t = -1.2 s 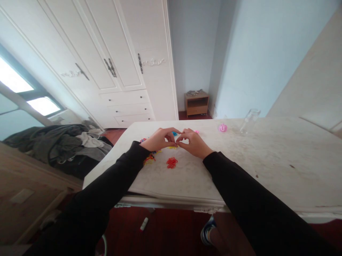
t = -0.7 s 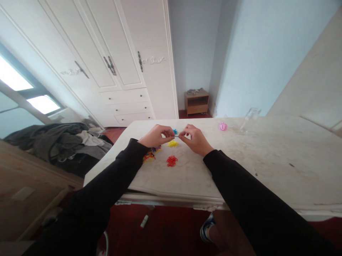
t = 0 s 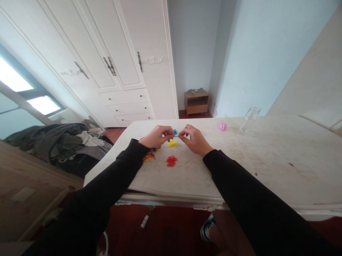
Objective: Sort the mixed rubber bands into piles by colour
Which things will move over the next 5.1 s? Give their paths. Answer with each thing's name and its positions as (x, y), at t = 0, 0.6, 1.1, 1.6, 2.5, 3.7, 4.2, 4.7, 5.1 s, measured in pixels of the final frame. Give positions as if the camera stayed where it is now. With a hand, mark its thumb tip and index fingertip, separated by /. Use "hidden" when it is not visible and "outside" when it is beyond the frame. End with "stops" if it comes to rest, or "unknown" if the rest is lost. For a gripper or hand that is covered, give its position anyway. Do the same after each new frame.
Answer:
left hand: (174, 137)/(173, 138) (172, 137)/(173, 139) (172, 138)/(173, 140) (172, 138)/(173, 140) (173, 139)/(173, 141) (172, 139)/(173, 141) (170, 135)/(171, 136) (169, 130)/(169, 131) (162, 133)/(161, 135)
right hand: (179, 136)/(180, 139) (179, 136)/(180, 139) (179, 137)/(180, 140) (179, 138)/(180, 140) (180, 139)/(180, 141) (180, 138)/(180, 141) (183, 132)/(183, 135) (187, 132)/(184, 132) (187, 132)/(185, 134)

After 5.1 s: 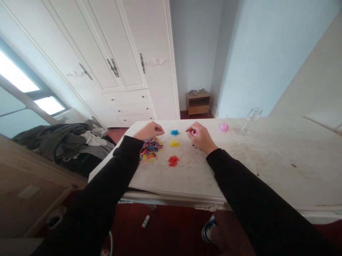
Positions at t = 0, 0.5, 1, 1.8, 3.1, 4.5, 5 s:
left hand: (164, 133)/(163, 135) (162, 139)/(161, 139) (175, 140)/(173, 138) (177, 140)/(176, 141) (173, 140)/(173, 141) unknown
right hand: (189, 133)/(187, 134) (189, 134)/(187, 135) (183, 139)/(182, 139) (182, 138)/(183, 140) (190, 131)/(190, 133) (188, 135)/(189, 137) (188, 135)/(188, 138)

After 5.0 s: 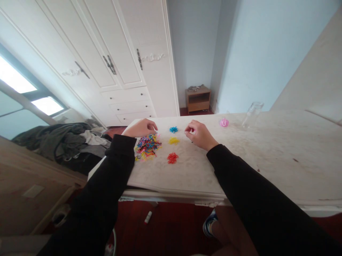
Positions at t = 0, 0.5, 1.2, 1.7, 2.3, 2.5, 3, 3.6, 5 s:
pink rubber band: hidden hidden hidden hidden hidden (169, 134) (177, 136) (178, 133) (198, 126)
right hand: (187, 132)/(187, 135) (187, 133)/(187, 135) (187, 134)/(186, 136) (187, 134)/(186, 136) (187, 133)/(186, 136) (185, 134)/(185, 137) (179, 138)/(179, 140) (181, 132)/(182, 136) (200, 125)/(199, 126)

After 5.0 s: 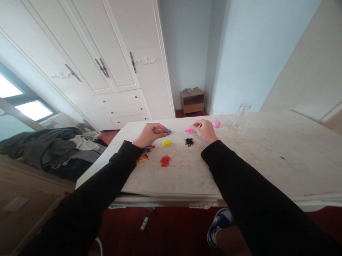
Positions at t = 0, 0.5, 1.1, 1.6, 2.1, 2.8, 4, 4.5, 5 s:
red rubber band: hidden hidden (171, 138) (171, 136) (172, 135) (172, 135) (172, 135) (173, 128) (164, 157)
blue rubber band: hidden hidden (171, 138) (172, 136) (173, 135) (174, 137) (173, 136) (176, 133) (178, 131)
left hand: (169, 136)/(167, 132) (170, 137)/(168, 131) (172, 141)/(171, 135) (171, 137)/(168, 136) (171, 136)/(169, 136) (172, 139)/(170, 138) (172, 138)/(170, 138) (166, 132)/(163, 132) (164, 158)/(163, 157)
right hand: (193, 127)/(192, 128) (186, 129)/(185, 129) (173, 141)/(172, 141) (177, 137)/(177, 138) (178, 136)/(178, 137) (176, 139)/(171, 137) (172, 137)/(174, 138) (184, 127)/(184, 130) (179, 131)/(178, 131)

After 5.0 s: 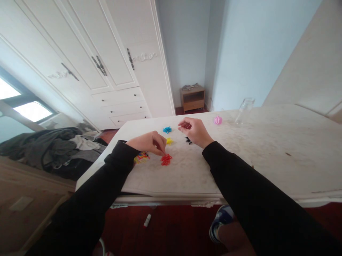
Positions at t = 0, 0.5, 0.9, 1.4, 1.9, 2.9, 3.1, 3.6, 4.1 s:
blue rubber band: (179, 128) (175, 132) (172, 135) (172, 135) (172, 136) (172, 130) (166, 126) (165, 128) hidden
left hand: (165, 156)/(164, 155) (171, 142)/(168, 142) (172, 137)/(169, 136) (173, 136)/(168, 138) (173, 137)/(168, 137) (169, 132)/(166, 133) (165, 127)/(163, 129) (163, 127)/(164, 129) (149, 134)/(148, 133)
right hand: (179, 128)/(179, 128) (174, 134)/(174, 133) (171, 138)/(173, 136) (172, 137)/(173, 135) (175, 136)/(174, 137) (179, 129)/(180, 130) (180, 126)/(180, 127) (181, 130)/(180, 130) (180, 131)/(179, 132)

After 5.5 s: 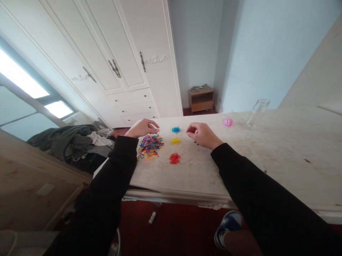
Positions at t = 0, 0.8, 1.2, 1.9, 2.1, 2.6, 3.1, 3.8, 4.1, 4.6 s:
small tangle of multicoloured rubber bands: hidden hidden hidden hidden hidden hidden (155, 135) (155, 133) (162, 131) (174, 135)
left hand: (160, 132)/(158, 130) (158, 139)/(160, 135) (157, 138)/(161, 135) (157, 132)/(159, 129) (157, 132)/(158, 130) (157, 133)/(157, 133) (156, 133)/(159, 131) (157, 131)/(158, 129) (165, 129)/(164, 127) (177, 132)/(175, 130)
right hand: (190, 134)/(187, 135) (189, 135)/(187, 137) (189, 136)/(187, 137) (189, 136)/(187, 138) (189, 137)/(187, 138) (189, 137)/(187, 139) (189, 138)/(187, 139) (189, 138)/(187, 139) (186, 137)/(185, 139) (181, 138)/(181, 140)

